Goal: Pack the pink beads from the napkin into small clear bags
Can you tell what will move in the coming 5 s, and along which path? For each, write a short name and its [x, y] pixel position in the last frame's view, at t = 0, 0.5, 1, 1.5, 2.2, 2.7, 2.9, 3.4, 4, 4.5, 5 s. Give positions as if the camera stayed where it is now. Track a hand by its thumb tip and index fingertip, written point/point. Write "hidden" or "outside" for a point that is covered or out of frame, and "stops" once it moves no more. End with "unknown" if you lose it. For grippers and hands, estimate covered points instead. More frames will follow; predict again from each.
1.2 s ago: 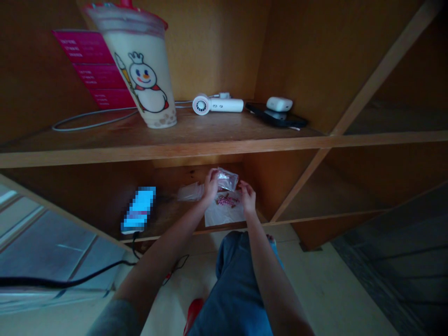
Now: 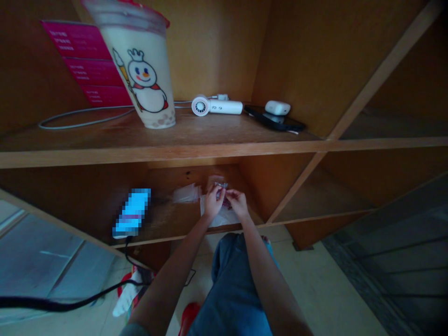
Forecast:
small clear zip bag: [223, 188] [222, 188] [222, 188] [222, 187] [223, 188] [224, 188] [225, 187] [228, 188] [228, 188] [235, 184] [235, 185]
left hand: [223, 190]/[224, 192] [223, 189]/[225, 191] [223, 192]/[225, 192] [221, 192]/[222, 191] [220, 193]/[222, 193] [220, 191]/[222, 192] [218, 192]/[222, 189] [217, 190]/[220, 187] [220, 189]/[215, 182] [225, 193]/[219, 183] [232, 198]/[229, 185]
right hand: [226, 193]/[223, 193] [226, 192]/[223, 193] [227, 191]/[224, 192] [226, 191]/[225, 191] [232, 191]/[231, 191] [232, 191]/[231, 188] [232, 191]/[228, 190] [235, 186]/[233, 190] [237, 184]/[229, 186] [244, 184]/[238, 184] [242, 186]/[236, 186]

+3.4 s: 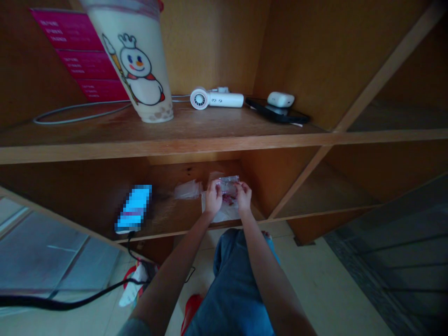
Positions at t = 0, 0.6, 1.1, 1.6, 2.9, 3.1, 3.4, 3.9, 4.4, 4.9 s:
small clear zip bag: [229, 184] [230, 184] [237, 180] [236, 181] [229, 182] [226, 182] [221, 176] [218, 173] stops
left hand: [218, 186]/[221, 183] [221, 185]/[216, 178] [226, 189]/[220, 179] [233, 194]/[230, 181] [227, 189]/[224, 178] [223, 187]/[221, 176] [220, 185]/[214, 173] [217, 184]/[210, 172] stops
right hand: [237, 182]/[234, 186] [239, 179]/[230, 182] [246, 180]/[239, 180] [244, 182]/[237, 182] [237, 180]/[233, 188] [234, 181]/[233, 190] [240, 180]/[240, 188] [233, 177]/[229, 187] stops

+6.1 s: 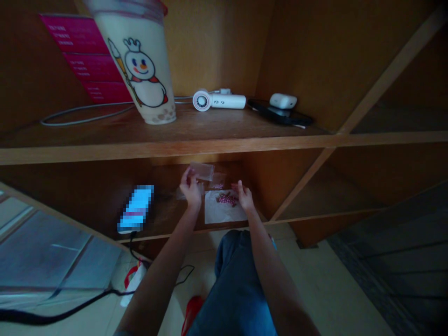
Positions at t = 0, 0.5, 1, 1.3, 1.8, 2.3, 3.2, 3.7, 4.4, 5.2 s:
small clear zip bag: [202, 172] [185, 188] [190, 189] hidden hidden hidden hidden hidden hidden hidden
left hand: [194, 175]/[190, 169] [181, 190]/[174, 186] [190, 186]/[185, 180] [194, 188]/[189, 178] [198, 186]/[194, 179] [198, 186]/[200, 185] [183, 185]/[179, 178] [180, 192]/[175, 179] [180, 191]/[177, 179] [179, 181]/[180, 183]
right hand: [240, 181]/[232, 185] [238, 182]/[230, 186] [226, 186]/[223, 188] [206, 197]/[205, 191] [203, 199]/[202, 195] [203, 200]/[202, 195] [197, 204]/[199, 197] [199, 201]/[202, 193] [203, 190]/[205, 185] [203, 193]/[204, 182]

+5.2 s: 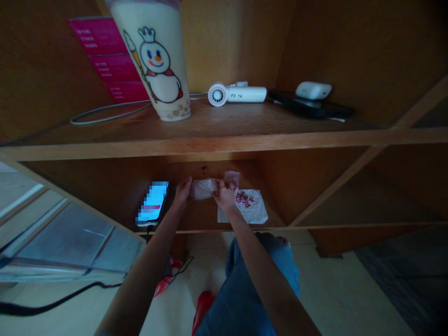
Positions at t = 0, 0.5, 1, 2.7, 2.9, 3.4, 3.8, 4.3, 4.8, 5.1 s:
small clear zip bag: [232, 179] [232, 179] [232, 179] [234, 175] [236, 173] [245, 175] [244, 178] [239, 179] stops
left hand: [192, 179]/[193, 181] [198, 182]/[192, 175] [202, 183]/[192, 172] [212, 195]/[213, 172] [213, 199]/[217, 176] [227, 188]/[226, 171] [237, 180]/[236, 181] [240, 180]/[239, 181] [240, 185]/[241, 184] [238, 185]/[240, 184]
right hand: [216, 192]/[217, 181] [212, 192]/[214, 181] [208, 190]/[211, 183] [238, 178]/[236, 178] [246, 174]/[244, 174] [254, 175]/[255, 177] [252, 179]/[253, 179] [242, 182]/[239, 185] stops

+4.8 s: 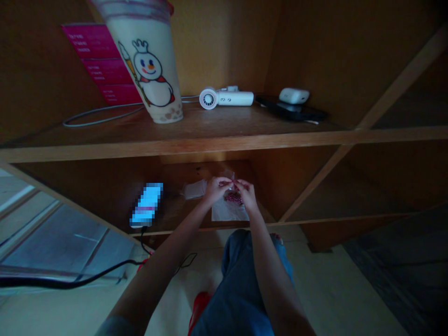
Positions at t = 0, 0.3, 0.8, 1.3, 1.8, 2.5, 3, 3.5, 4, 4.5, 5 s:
left hand: [232, 184]/[233, 183] [231, 184]/[233, 183] [233, 182]/[232, 184] [233, 184]/[233, 184] [231, 183]/[231, 185] [229, 187]/[228, 189] [227, 185]/[222, 177] [221, 182]/[220, 180] [221, 181]/[219, 180] stops
right hand: [234, 181]/[233, 186] [234, 182]/[231, 187] [233, 182]/[229, 186] [235, 184]/[230, 183] [234, 183]/[230, 182] [239, 180]/[236, 180] [239, 180]/[237, 183] [243, 177]/[241, 180] [236, 179]/[231, 183] [237, 179]/[233, 182] [244, 176]/[236, 177]

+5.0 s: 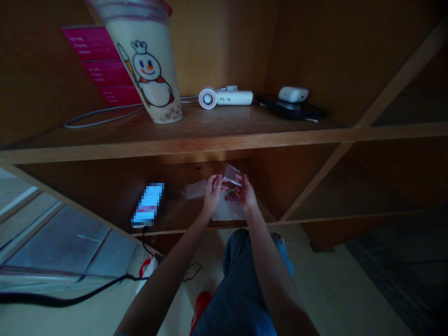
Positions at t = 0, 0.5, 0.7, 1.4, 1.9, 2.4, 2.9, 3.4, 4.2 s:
small clear zip bag: [232, 175] [230, 177] [229, 178] [227, 179] [213, 177] [195, 182] [192, 182] [192, 183] [195, 187]
left hand: [221, 177]/[222, 177] [223, 180]/[221, 177] [222, 180]/[220, 177] [220, 181]/[221, 177] [205, 182]/[205, 178] [186, 187]/[186, 183] [185, 187]/[184, 183] [183, 189]/[183, 186] [199, 189]/[195, 181]
right hand: [245, 175]/[236, 176] [241, 176]/[237, 184] [241, 176]/[239, 185] [239, 176]/[241, 186] [245, 176]/[247, 185] [240, 175]/[239, 186] [231, 177]/[230, 187] stops

